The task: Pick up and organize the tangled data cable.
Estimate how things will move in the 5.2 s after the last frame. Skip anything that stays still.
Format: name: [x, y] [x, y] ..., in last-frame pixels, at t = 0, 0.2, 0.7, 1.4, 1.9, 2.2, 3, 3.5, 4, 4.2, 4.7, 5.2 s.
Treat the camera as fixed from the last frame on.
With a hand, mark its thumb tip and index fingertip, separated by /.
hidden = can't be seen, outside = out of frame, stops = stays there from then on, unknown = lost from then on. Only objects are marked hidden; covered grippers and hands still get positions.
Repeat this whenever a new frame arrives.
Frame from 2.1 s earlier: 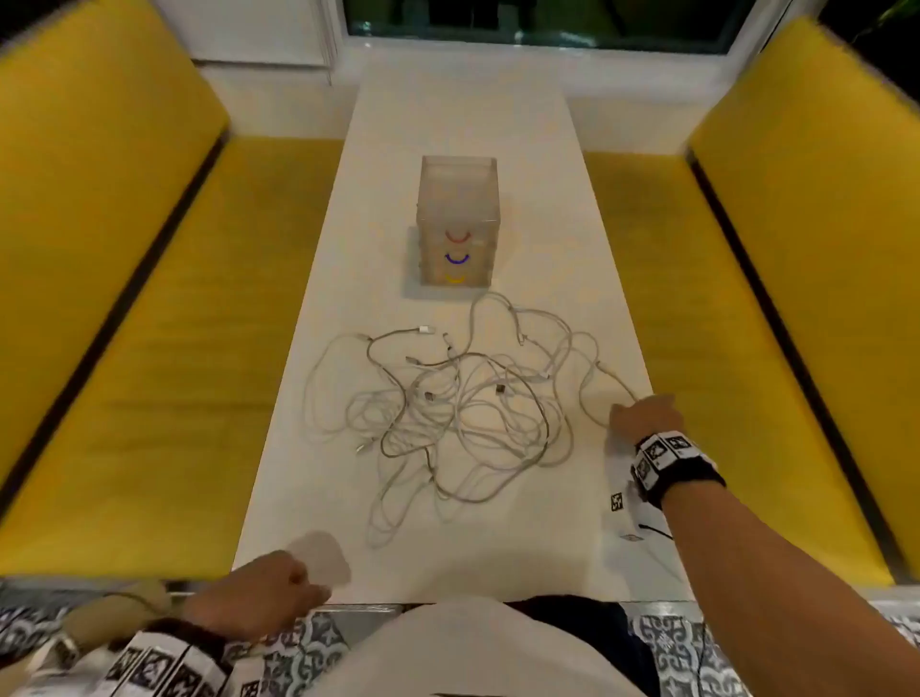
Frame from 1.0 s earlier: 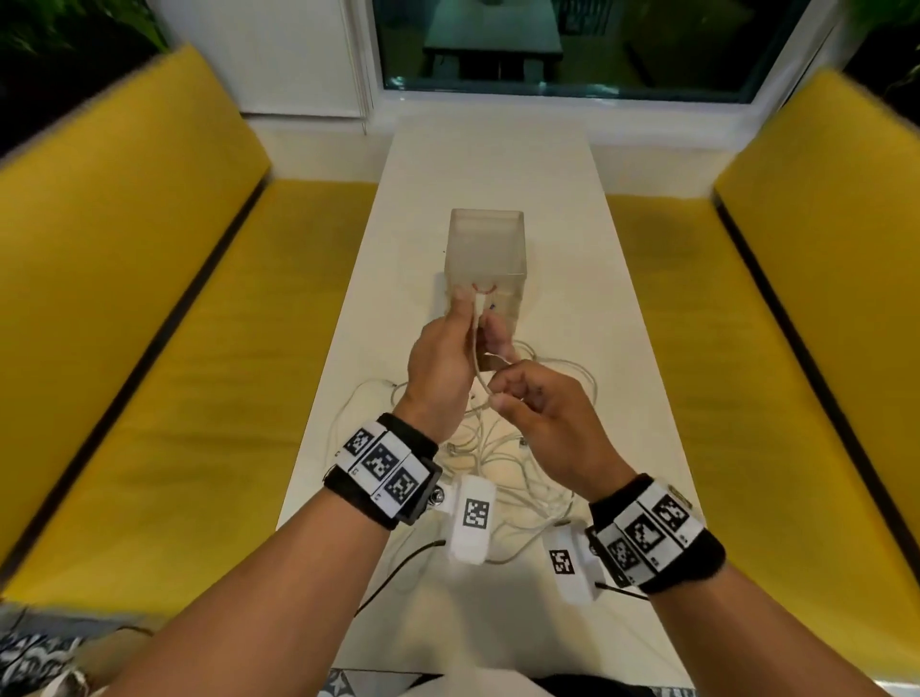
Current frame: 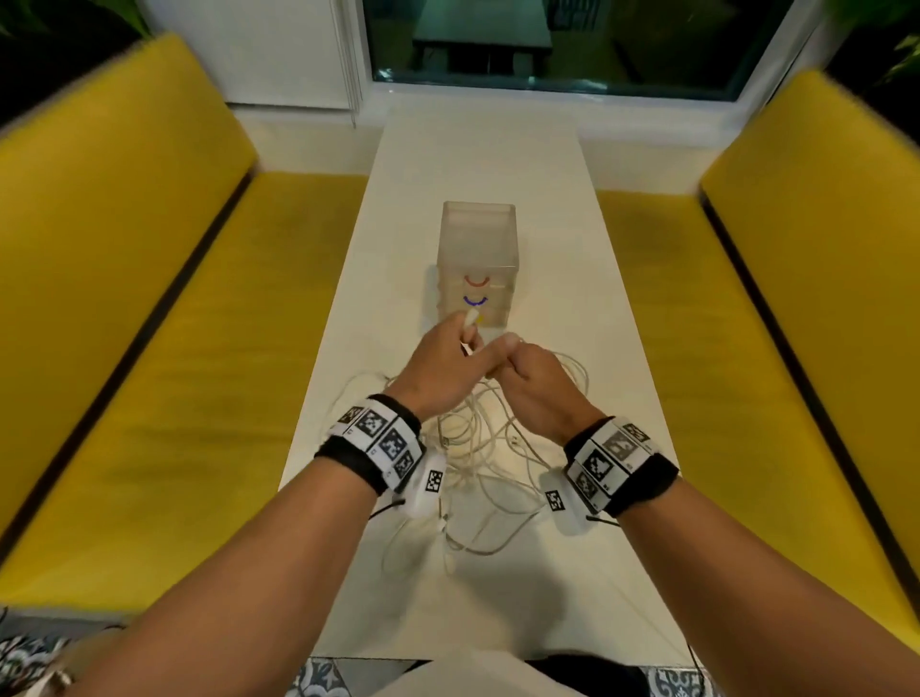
tangled white and grey data cables: [482, 446] [478, 445] [476, 443] [473, 442] [481, 456] [489, 437] [507, 441] [491, 434] [499, 413] [503, 420] [487, 415] [494, 430]
left hand: [515, 335]/[474, 352] [504, 324]/[483, 355] [415, 236]/[392, 258] [399, 276]/[383, 289] [495, 331]/[470, 353] [440, 287]/[424, 313] [488, 301]/[476, 332] [413, 293]/[436, 307] [394, 292]/[426, 296] [388, 295]/[420, 298] [408, 303]/[437, 310] [501, 342]/[488, 358]
right hand: [495, 354]/[491, 380] [497, 349]/[480, 365] [486, 382]/[520, 406] [496, 339]/[494, 371] [480, 367]/[476, 383] [512, 342]/[516, 376] [545, 342]/[535, 352] [553, 337]/[551, 308] [464, 426]/[447, 434] [459, 501]/[460, 486] [473, 393]/[484, 423] [516, 333]/[519, 354]

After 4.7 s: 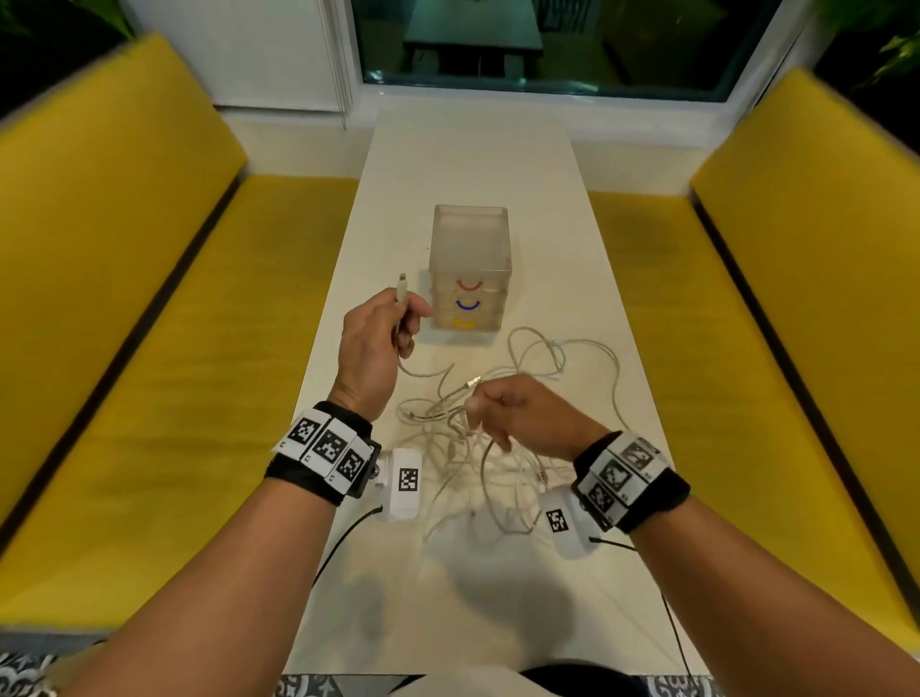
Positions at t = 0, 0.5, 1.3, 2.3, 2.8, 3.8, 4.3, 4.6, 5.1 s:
tangled white and grey data cables: [482, 424] [489, 439] [493, 430] [492, 430] [494, 449] [489, 447] [493, 451] [481, 445] [496, 446]
left hand: [399, 310]/[429, 317] [494, 349]/[481, 365] [476, 342]/[464, 366] [476, 355]/[479, 370] [482, 319]/[492, 341] [472, 316]/[493, 323] [417, 284]/[444, 320] [291, 219]/[329, 259] [509, 314]/[481, 345]
right hand: [467, 401]/[479, 432] [510, 339]/[513, 361] [556, 341]/[549, 319] [620, 310]/[631, 274] [468, 384]/[463, 401] [494, 330]/[475, 338] [489, 350]/[499, 383] [535, 349]/[551, 379] [510, 305]/[498, 331]

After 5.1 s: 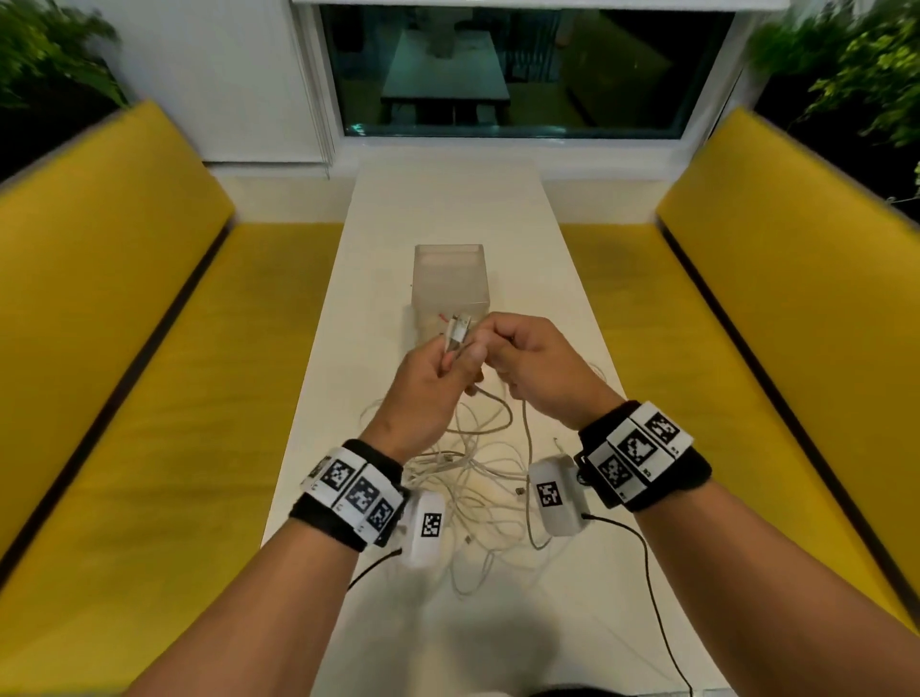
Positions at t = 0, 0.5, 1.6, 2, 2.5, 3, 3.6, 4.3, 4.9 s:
tangled white and grey data cables: [479, 467] [465, 457] [470, 465] [473, 469] [472, 464] [468, 468] [460, 468] [488, 442] [490, 428]
left hand: [483, 343]/[460, 373] [340, 270]/[308, 304] [346, 251]/[347, 303] [341, 291]/[343, 315] [335, 274]/[330, 300] [240, 276]/[243, 300] [307, 331]/[308, 352] [336, 363]/[338, 379] [333, 368]/[333, 383]
right hand: [483, 334]/[474, 359] [540, 373]/[539, 405] [535, 368]/[525, 395] [570, 335]/[564, 305] [413, 400]/[434, 417] [506, 317]/[524, 343] [531, 346]/[537, 314] [394, 492]/[384, 475] [370, 440]/[386, 439]

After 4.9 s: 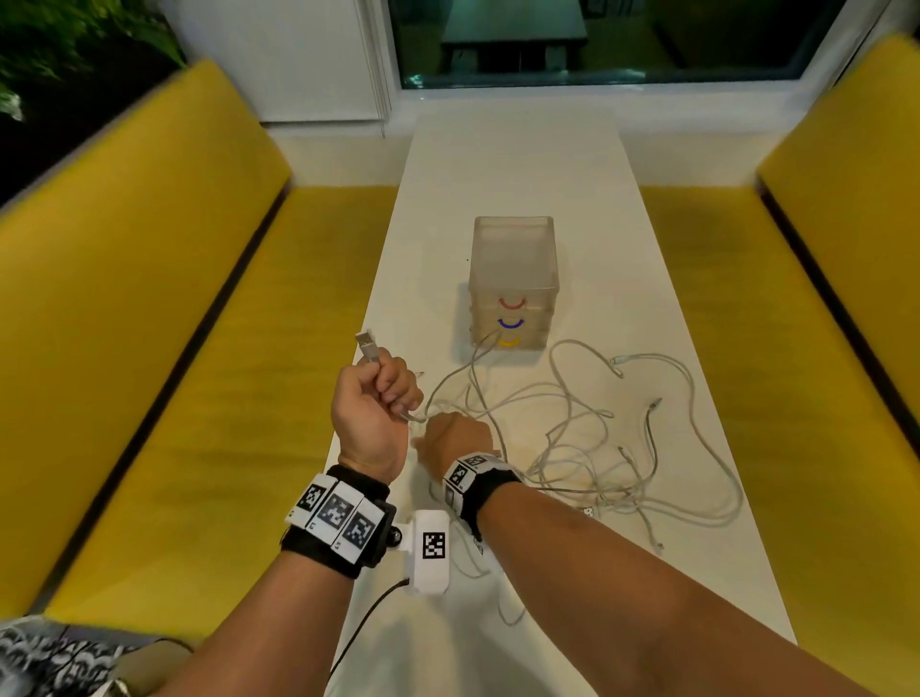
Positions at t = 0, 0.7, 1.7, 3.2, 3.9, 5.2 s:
tangled white and grey data cables: [553, 438] [540, 439] [532, 474] [566, 484] [546, 483] [569, 459]
left hand: [381, 369]/[379, 388] [378, 373]/[372, 391] [517, 405]/[514, 414] [545, 328]/[567, 334] [318, 240]/[359, 281] [428, 350]/[430, 373]
right hand: [419, 434]/[436, 433] [453, 439]/[457, 446] [533, 383]/[541, 390] [554, 349]/[531, 376] [603, 483]/[597, 494] [494, 468]/[482, 465]

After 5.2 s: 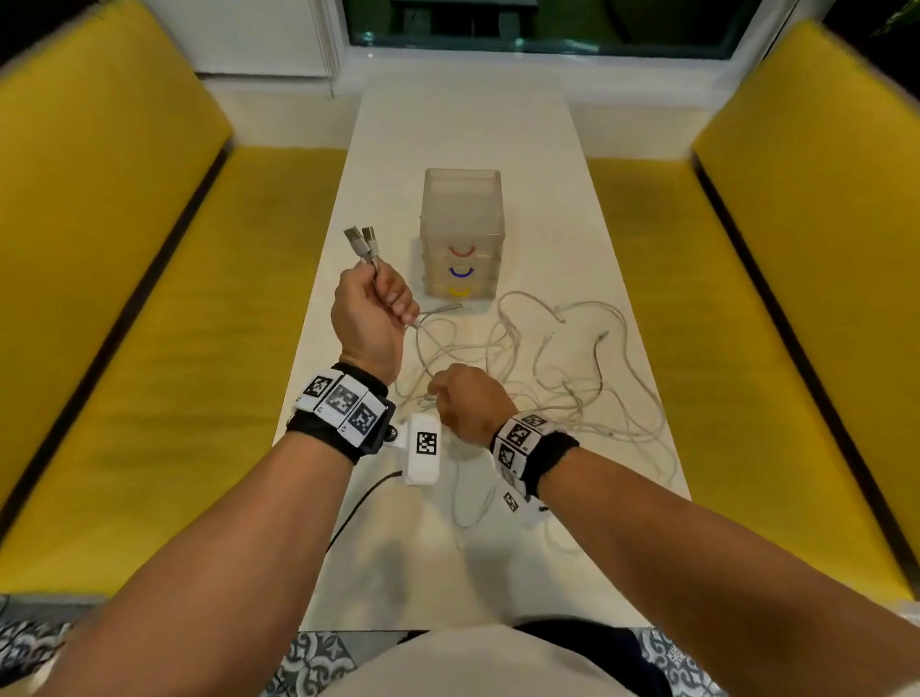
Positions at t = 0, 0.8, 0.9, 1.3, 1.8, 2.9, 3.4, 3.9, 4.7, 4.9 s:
tangled white and grey data cables: [510, 381] [469, 391] [473, 386] [492, 389] [482, 391] [505, 402] [499, 402] [502, 403] [499, 391] [514, 381]
left hand: [377, 276]/[379, 294] [379, 240]/[383, 264] [408, 244]/[414, 271] [456, 252]/[468, 282] [374, 211]/[392, 247] [523, 242]/[483, 271] [503, 239]/[470, 267] [464, 267]/[455, 266] [421, 207]/[410, 235] [440, 201]/[433, 244]
right hand: [444, 399]/[434, 398] [466, 344]/[475, 345] [477, 293]/[488, 291] [480, 231]/[489, 231] [514, 312]/[539, 322] [495, 320]/[491, 321] [481, 320]/[459, 282] [473, 311]/[485, 339] [554, 225]/[536, 248] [590, 153]/[563, 176]

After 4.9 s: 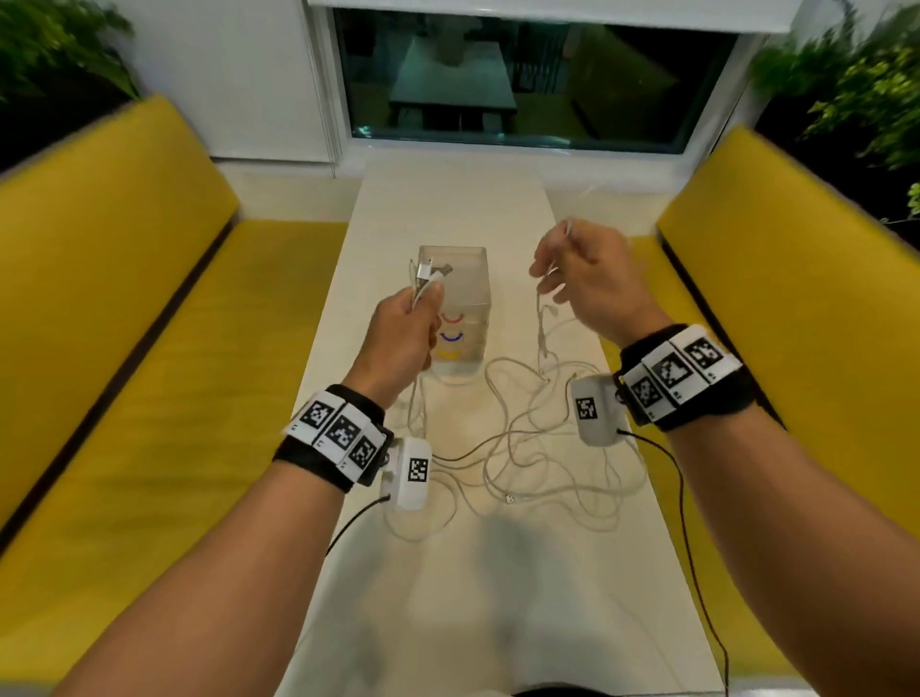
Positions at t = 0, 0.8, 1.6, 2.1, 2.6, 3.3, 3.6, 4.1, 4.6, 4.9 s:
tangled white and grey data cables: [503, 438] [474, 429] [485, 414] [481, 415] [463, 410] [472, 418] [471, 420] [474, 430] [472, 425] [471, 421]
left hand: [437, 281]/[430, 316] [363, 309]/[371, 329] [339, 324]/[342, 340] [332, 318]/[335, 338] [355, 292]/[354, 310] [376, 294]/[378, 313] [432, 304]/[456, 318] [451, 303]/[458, 326] [369, 259]/[397, 283] [316, 219]/[342, 247]
right hand: [562, 244]/[540, 262] [541, 370]/[547, 378] [419, 469]/[404, 453] [414, 483]/[417, 473] [505, 331]/[493, 325] [539, 291]/[530, 296] [469, 305]/[464, 319] [473, 337]/[455, 315] [474, 378]/[489, 408] [498, 411]/[523, 421]

